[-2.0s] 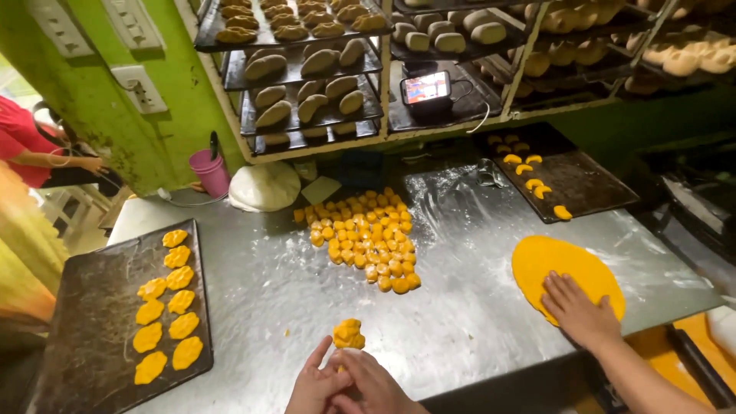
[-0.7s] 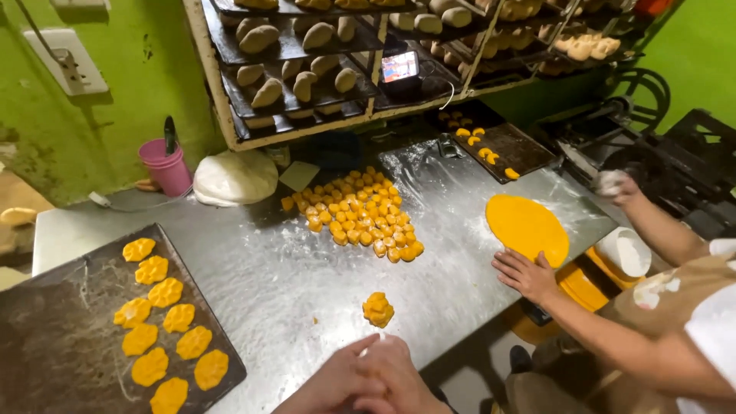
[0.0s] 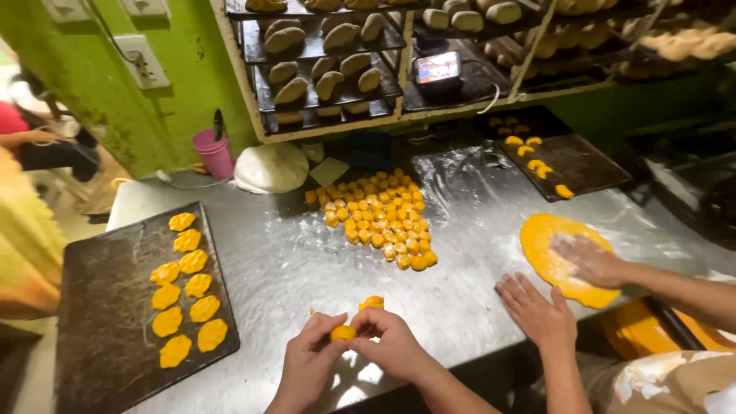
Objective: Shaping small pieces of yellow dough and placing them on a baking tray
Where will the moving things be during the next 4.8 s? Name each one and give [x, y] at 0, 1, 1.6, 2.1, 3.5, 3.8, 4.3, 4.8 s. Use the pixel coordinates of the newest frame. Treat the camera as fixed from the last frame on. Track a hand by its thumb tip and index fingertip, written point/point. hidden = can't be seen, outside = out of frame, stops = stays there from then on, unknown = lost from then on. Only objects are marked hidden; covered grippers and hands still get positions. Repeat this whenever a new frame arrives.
small yellow dough piece: [343, 334] [305, 329] [298, 353] [314, 348] [281, 339] [228, 353] [151, 366] [134, 358]
left hand: [347, 342]/[347, 318] [300, 337]/[299, 326] [287, 369]/[290, 352] [309, 364]/[308, 349] [279, 348]/[267, 336] [218, 364]/[209, 353] [119, 370]/[104, 350] [132, 352]/[121, 331]
right hand: [348, 342]/[353, 335] [317, 337]/[316, 316] [284, 369]/[295, 369] [314, 362]/[314, 365] [288, 353]/[284, 344] [223, 362]/[223, 353] [261, 386]/[265, 358] [403, 289]/[405, 278]

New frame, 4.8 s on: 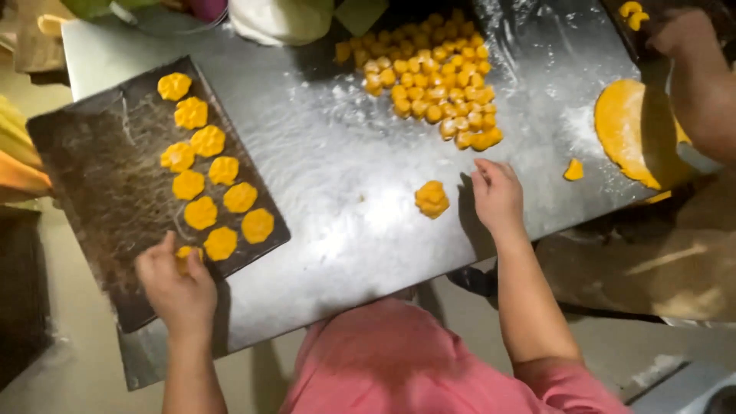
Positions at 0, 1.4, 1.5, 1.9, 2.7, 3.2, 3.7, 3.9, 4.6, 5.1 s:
small yellow dough piece: [187, 254] [191, 269] stops
small yellow dough piece: hidden [414, 281] [405, 284] [444, 298] [449, 269] [422, 284] [379, 300] [375, 295] [396, 263] [342, 271]
left hand: [190, 253]/[170, 233] [415, 274]/[425, 237] [404, 278]/[405, 227] [438, 299]/[444, 232] [440, 276]/[437, 255] [419, 282]/[412, 266] [383, 304]/[382, 285] [379, 297]/[374, 286] [396, 269]/[388, 242] [353, 270]/[329, 252]
right hand: [476, 173]/[477, 161] [391, 268]/[393, 259] [375, 282]/[378, 260] [410, 290]/[426, 288] [451, 277]/[448, 268] [423, 282]/[422, 279] [391, 300]/[390, 302] [390, 303]/[380, 281] [409, 261]/[404, 262] [371, 262]/[354, 243]

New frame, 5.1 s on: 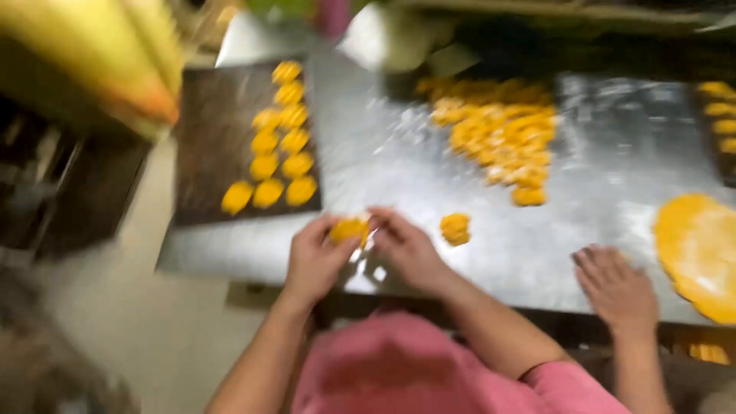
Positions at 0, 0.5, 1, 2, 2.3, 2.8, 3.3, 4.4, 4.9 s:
small yellow dough piece: [348, 231] [275, 220] [204, 205] [198, 202] stops
small yellow dough piece: hidden hidden hidden [498, 175] [501, 172] [408, 221] [402, 269] [434, 275] [402, 255]
left hand: [359, 240]/[346, 219] [280, 230]/[274, 214] [201, 209]/[192, 194] [396, 242]/[388, 232] [418, 242]/[413, 230] [408, 222]/[416, 215] [408, 265]/[425, 255] [419, 268]/[412, 220] [402, 266]/[407, 243]
right hand: [376, 238]/[369, 218] [283, 230]/[283, 225] [317, 246]/[324, 220] [491, 187]/[505, 172] [503, 175]/[508, 176] [391, 234]/[421, 220] [373, 257]/[387, 238] [438, 280]/[429, 261] [402, 268]/[411, 262]

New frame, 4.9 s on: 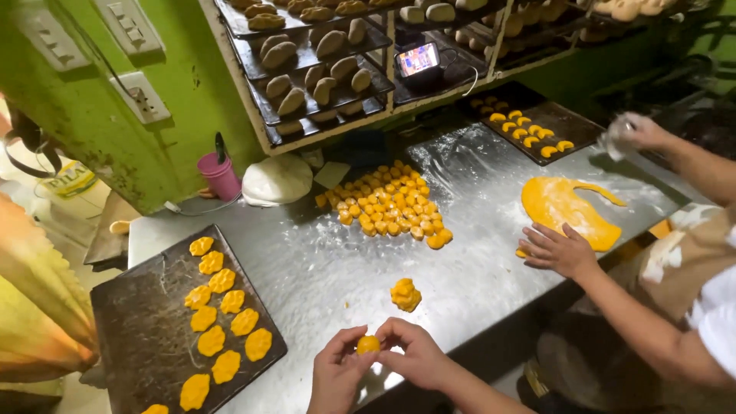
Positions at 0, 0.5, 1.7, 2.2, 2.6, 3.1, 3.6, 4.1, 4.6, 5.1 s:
small yellow dough piece: [368, 345] [349, 361] [378, 347] [348, 350] [239, 367] [174, 388] [158, 377] [175, 364] stops
left hand: [374, 355]/[367, 332] [359, 367]/[353, 352] [378, 353]/[372, 348] [354, 355]/[345, 345] [257, 367]/[242, 342] [194, 388]/[190, 372] [169, 375]/[161, 360] [173, 368]/[158, 355] [376, 315]/[364, 287] [391, 298]/[389, 290]
right hand: [374, 356]/[378, 346] [367, 374]/[362, 363] [398, 342]/[381, 338] [362, 358]/[357, 353] [280, 360]/[273, 341] [206, 381]/[205, 373] [244, 390]/[246, 361] [378, 339]/[373, 319] [415, 244]/[414, 234] [390, 304]/[385, 278]

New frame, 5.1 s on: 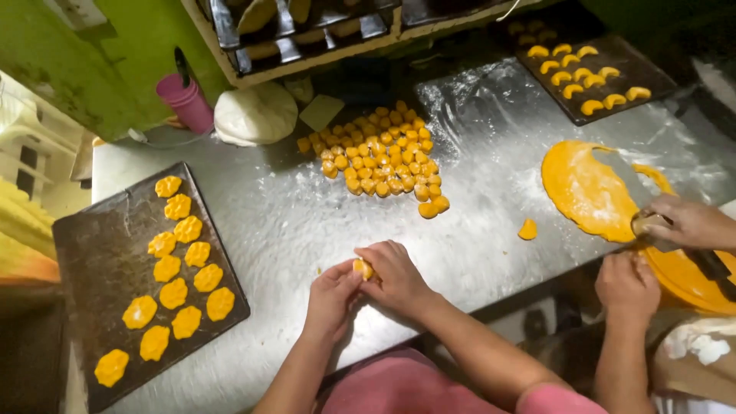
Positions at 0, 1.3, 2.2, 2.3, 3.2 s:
small yellow dough piece: [363, 269] hidden [319, 316] [315, 322] [322, 315]
left hand: [361, 273]/[362, 261] [351, 340]/[354, 315] [322, 323]/[318, 304] [318, 330]/[315, 309] [326, 322]/[321, 303]
right hand: [356, 283]/[355, 252] [327, 344]/[330, 338] [335, 326]/[337, 305] [324, 334]/[326, 314] [333, 330]/[332, 313]

